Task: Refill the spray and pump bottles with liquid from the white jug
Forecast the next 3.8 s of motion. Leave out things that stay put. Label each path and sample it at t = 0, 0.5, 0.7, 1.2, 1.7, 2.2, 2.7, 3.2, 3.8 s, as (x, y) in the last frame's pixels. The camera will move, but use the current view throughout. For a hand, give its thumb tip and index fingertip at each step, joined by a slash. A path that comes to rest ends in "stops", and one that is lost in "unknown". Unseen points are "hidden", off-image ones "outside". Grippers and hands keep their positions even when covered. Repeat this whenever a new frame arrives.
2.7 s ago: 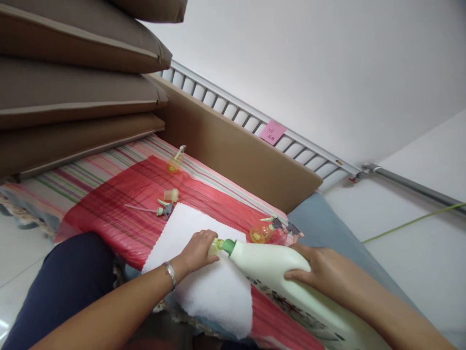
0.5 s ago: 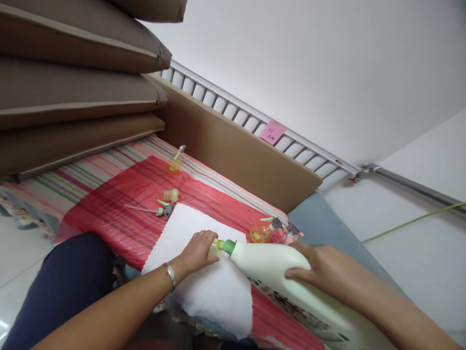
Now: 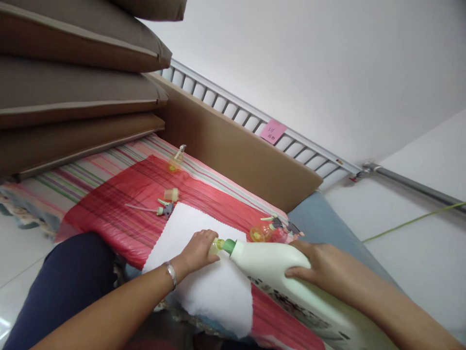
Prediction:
white detergent jug with green spout: (297, 289) (297, 288) (298, 288) (298, 288) (298, 286) (299, 289) (290, 306) (257, 246) (239, 213)
round yellow-green bottle: (215, 247) (215, 247) (215, 247) (215, 247) (215, 247) (214, 246) (209, 240) (185, 226) (184, 237)
left hand: (218, 259)/(219, 240) (218, 259)/(218, 240) (218, 259)/(219, 241) (218, 259)/(219, 241) (217, 259)/(219, 241) (216, 259)/(218, 240) (211, 253)/(213, 232) (195, 231)/(190, 215) (183, 251)/(186, 222)
right hand: (291, 266)/(289, 255) (290, 267)/(288, 255) (290, 267)/(287, 255) (289, 266)/(288, 255) (289, 267)/(289, 254) (287, 268)/(287, 257) (283, 279)/(281, 272) (267, 245)/(267, 250) (239, 218)/(242, 222)

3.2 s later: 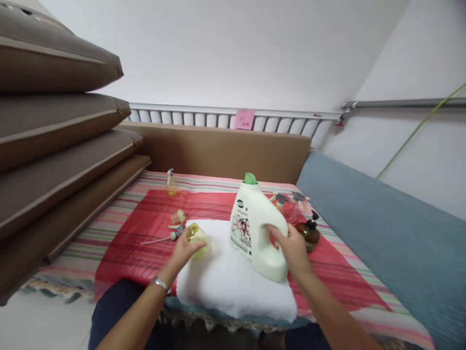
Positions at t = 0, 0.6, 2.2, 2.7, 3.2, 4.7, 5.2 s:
white detergent jug with green spout: (256, 231) (239, 209) (232, 205) stops
round yellow-green bottle: (197, 241) (202, 251) hidden (194, 237) (202, 243) stops
gray spray head with tube: (178, 231) (178, 231) hidden (253, 227) (231, 214) (210, 224) (213, 224)
left hand: (206, 242)/(199, 229) (206, 263)/(198, 237) unknown
right hand: (270, 226)/(274, 230) (242, 212)/(248, 215) unknown

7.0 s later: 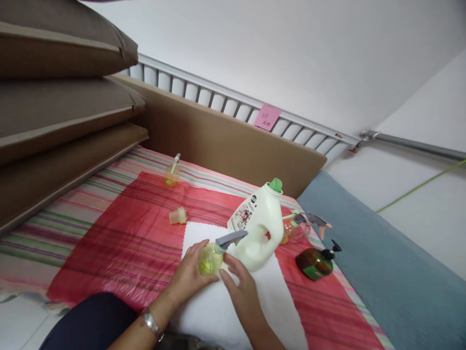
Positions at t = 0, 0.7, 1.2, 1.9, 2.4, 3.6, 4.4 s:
gray spray head with tube: (230, 239) (223, 247) (237, 260) (230, 247) (221, 241) (227, 241) (222, 238)
right hand: (226, 270)/(225, 256) (223, 249)/(213, 239) (223, 253)/(210, 233) (222, 257)/(214, 240) (219, 252)/(220, 239) (216, 252)/(217, 238) (213, 249)/(213, 238)

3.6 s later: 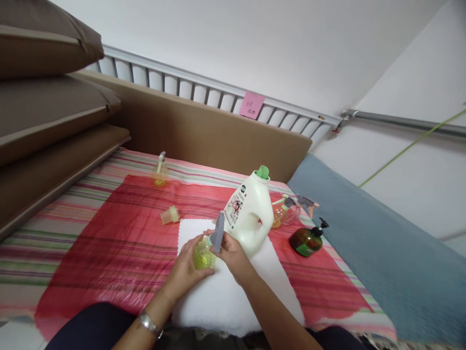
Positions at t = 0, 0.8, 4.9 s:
left hand: (211, 268)/(202, 236) (208, 264)/(199, 236) (159, 147)/(155, 147)

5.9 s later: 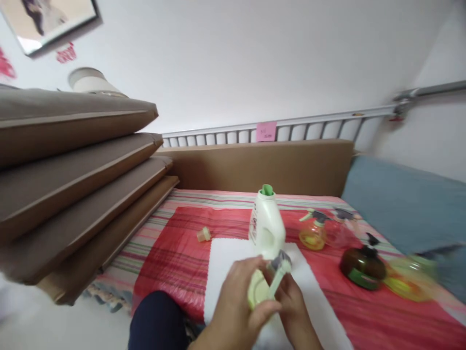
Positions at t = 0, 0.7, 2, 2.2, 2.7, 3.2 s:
ribbed yellow spray bottle: (264, 285) (247, 276) (251, 288) (247, 283) stops
left hand: (268, 300)/(257, 261) (248, 300)/(224, 266) (241, 301)/(231, 272) (245, 304)/(227, 273) (243, 300)/(226, 271) (240, 297)/(226, 270)

